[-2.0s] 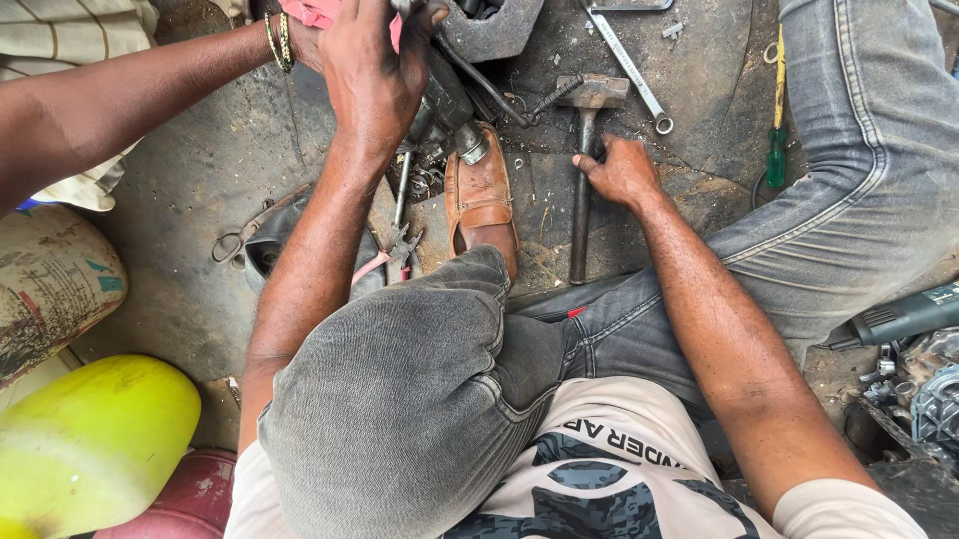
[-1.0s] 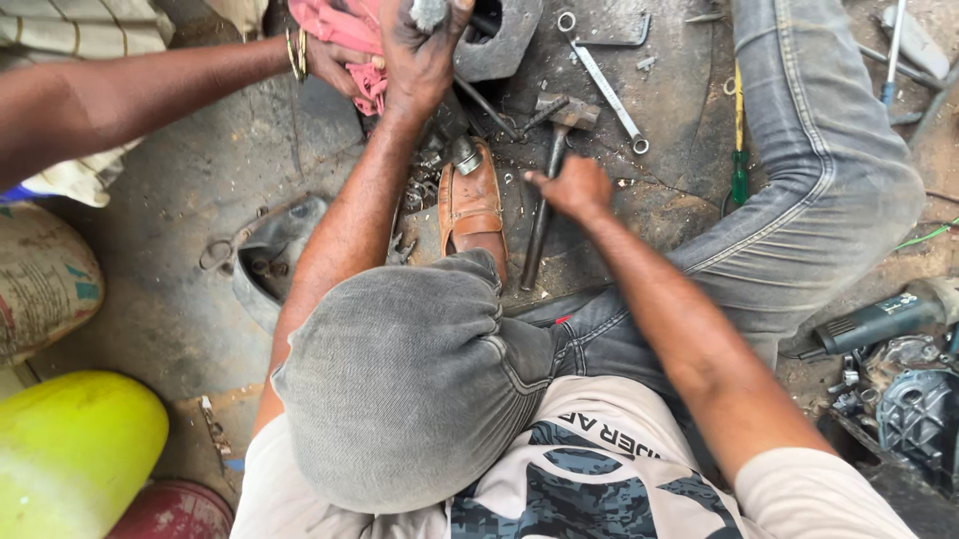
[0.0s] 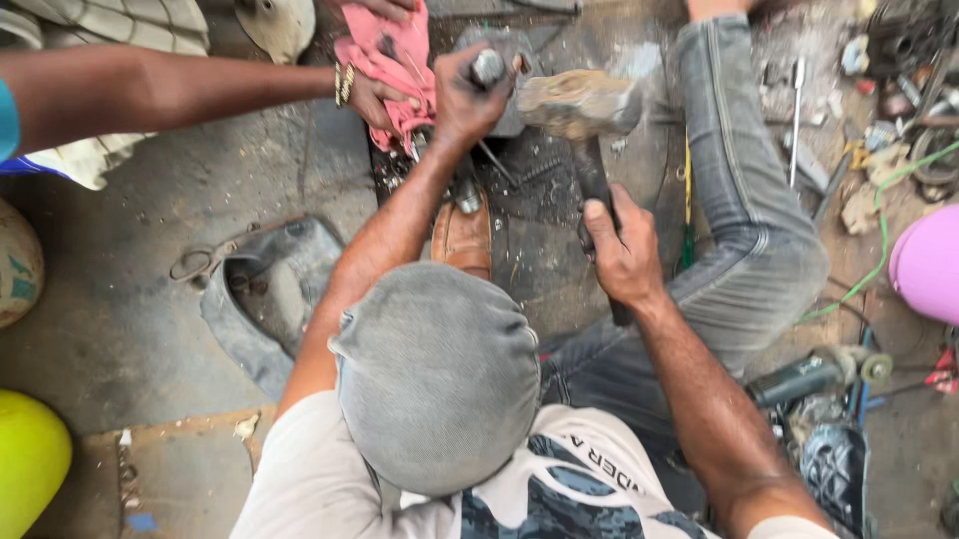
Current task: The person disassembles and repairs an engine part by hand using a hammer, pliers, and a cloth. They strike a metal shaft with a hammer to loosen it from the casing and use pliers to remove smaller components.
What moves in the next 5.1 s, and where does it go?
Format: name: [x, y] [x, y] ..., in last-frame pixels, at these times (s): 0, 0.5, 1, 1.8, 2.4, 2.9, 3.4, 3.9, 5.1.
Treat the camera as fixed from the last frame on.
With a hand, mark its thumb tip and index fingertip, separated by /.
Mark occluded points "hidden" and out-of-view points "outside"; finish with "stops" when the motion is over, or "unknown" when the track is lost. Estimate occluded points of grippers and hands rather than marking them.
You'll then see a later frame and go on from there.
short-handled sledgehammer: [587, 157] [569, 118] [800, 166] [568, 139] [610, 193] [632, 199] [632, 211] [596, 173] [766, 141]
steel chisel punch: [482, 72] [486, 74] [500, 75] [498, 91] [509, 135] [506, 157] [436, 70] [482, 105] [515, 116]
left hand: [516, 65]/[498, 77] [518, 74]/[515, 58] [527, 63]/[512, 73] [527, 78]/[508, 75] [524, 125]/[526, 128] [518, 135]/[505, 145] [482, 62]/[475, 58] [516, 89]/[485, 104] [542, 108]/[520, 118]
right hand: [586, 201]/[585, 198] [570, 150]/[574, 157] [762, 149]/[694, 147] [583, 178]/[588, 200] [613, 232]/[601, 241] [639, 233]/[615, 248] [640, 240]/[618, 259] [603, 212]/[593, 230] [741, 228]/[739, 218]

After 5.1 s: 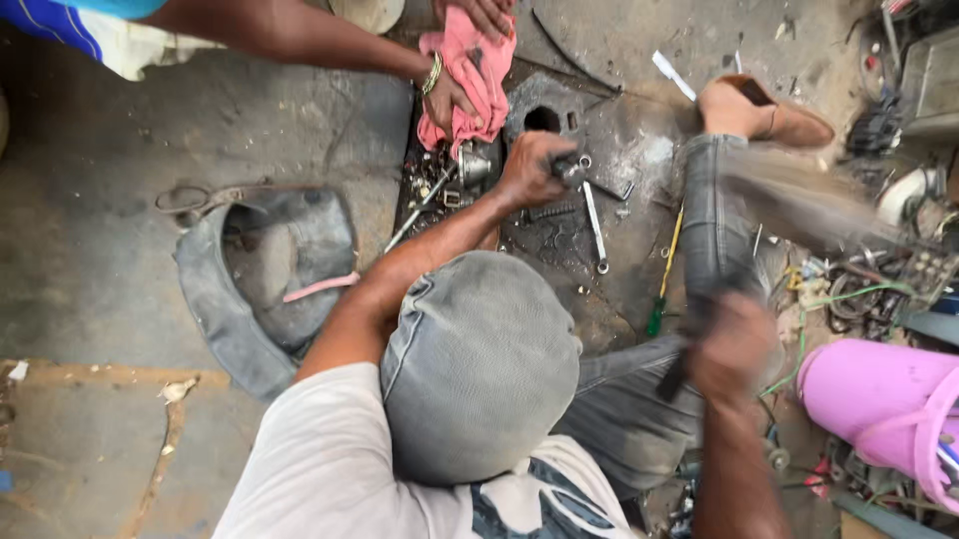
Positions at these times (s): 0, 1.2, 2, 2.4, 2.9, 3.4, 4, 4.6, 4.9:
short-handled sledgehammer: [757, 247] [635, 271] [641, 268] [710, 346] [687, 249] [655, 259] [561, 272] [536, 306] [535, 279]
steel chisel punch: [560, 165] [539, 213] [542, 208] [548, 202] [532, 202] [529, 207] [509, 198] [507, 196] [493, 198]
left hand: [586, 165]/[564, 167] [558, 217]/[546, 210] [560, 204]/[542, 196] [564, 200]/[546, 192] [549, 196]/[532, 192] [549, 208]/[532, 197] [537, 195]/[526, 191] [522, 184]/[505, 186] [521, 196]/[509, 194]
right hand: [725, 311]/[724, 302] [638, 298]/[611, 310] [641, 295]/[616, 309] [661, 331]/[651, 308] [674, 295]/[654, 287] [596, 300]/[606, 304] [546, 303]/[553, 313] [534, 323]/[542, 318] [530, 305]/[537, 310]

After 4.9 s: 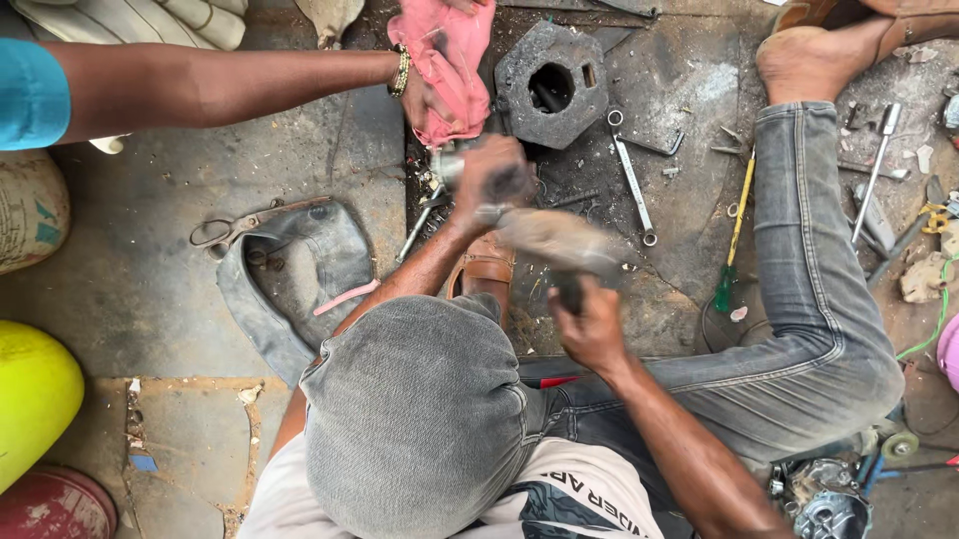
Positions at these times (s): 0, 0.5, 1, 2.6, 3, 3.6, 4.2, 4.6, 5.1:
short-handled sledgehammer: [563, 269] [553, 249] [500, 287] [777, 245] [763, 237] [586, 207] [715, 167] [592, 179] [685, 195]
steel chisel punch: [496, 192] [485, 188] [430, 160] [504, 62] [505, 65] [518, 75] [521, 111] [487, 116] [476, 115]
left hand: [530, 182]/[511, 185] [522, 162]/[495, 173] [470, 134]/[460, 163] [540, 63]/[519, 67] [543, 55]/[531, 55] [544, 77]/[538, 73] [551, 99]/[533, 97] [541, 101]/[523, 96] [518, 107]/[504, 102]
right hand: [560, 300]/[568, 304] [557, 292]/[562, 272] [535, 327]/[533, 300] [693, 276]/[718, 279] [689, 271]/[713, 278] [610, 244]/[629, 242] [728, 216]/[688, 234] [566, 251]/[591, 250] [619, 213]/[640, 216]

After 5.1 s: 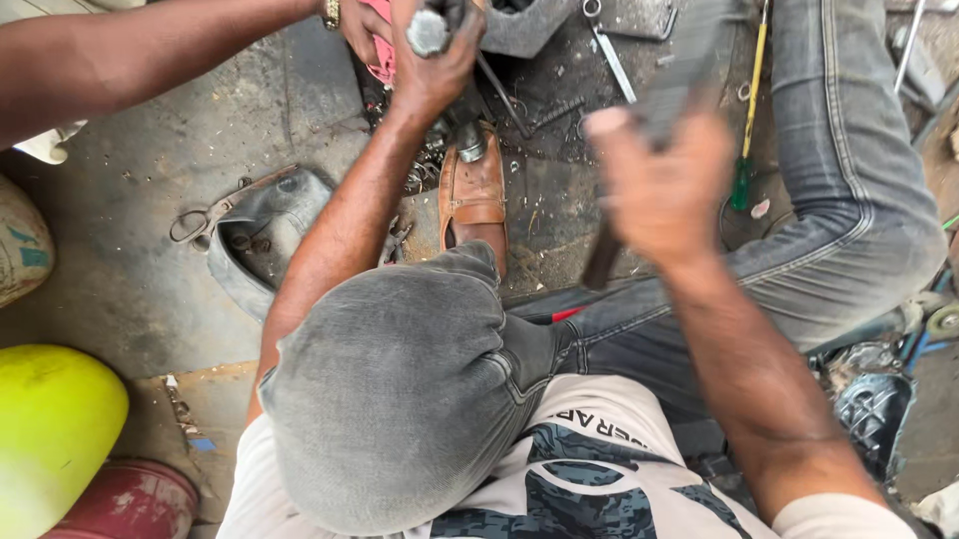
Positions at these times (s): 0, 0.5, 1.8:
short-handled sledgehammer: [674, 82] [623, 104] [431, 200]
steel chisel punch: [430, 33] [411, 53] [364, 52]
left hand: [476, 14]/[459, 11] [459, 32]/[444, 40] [423, 25]/[398, 45]
right hand: [599, 120]/[624, 119] [575, 130]/[589, 138] [468, 243]/[483, 203]

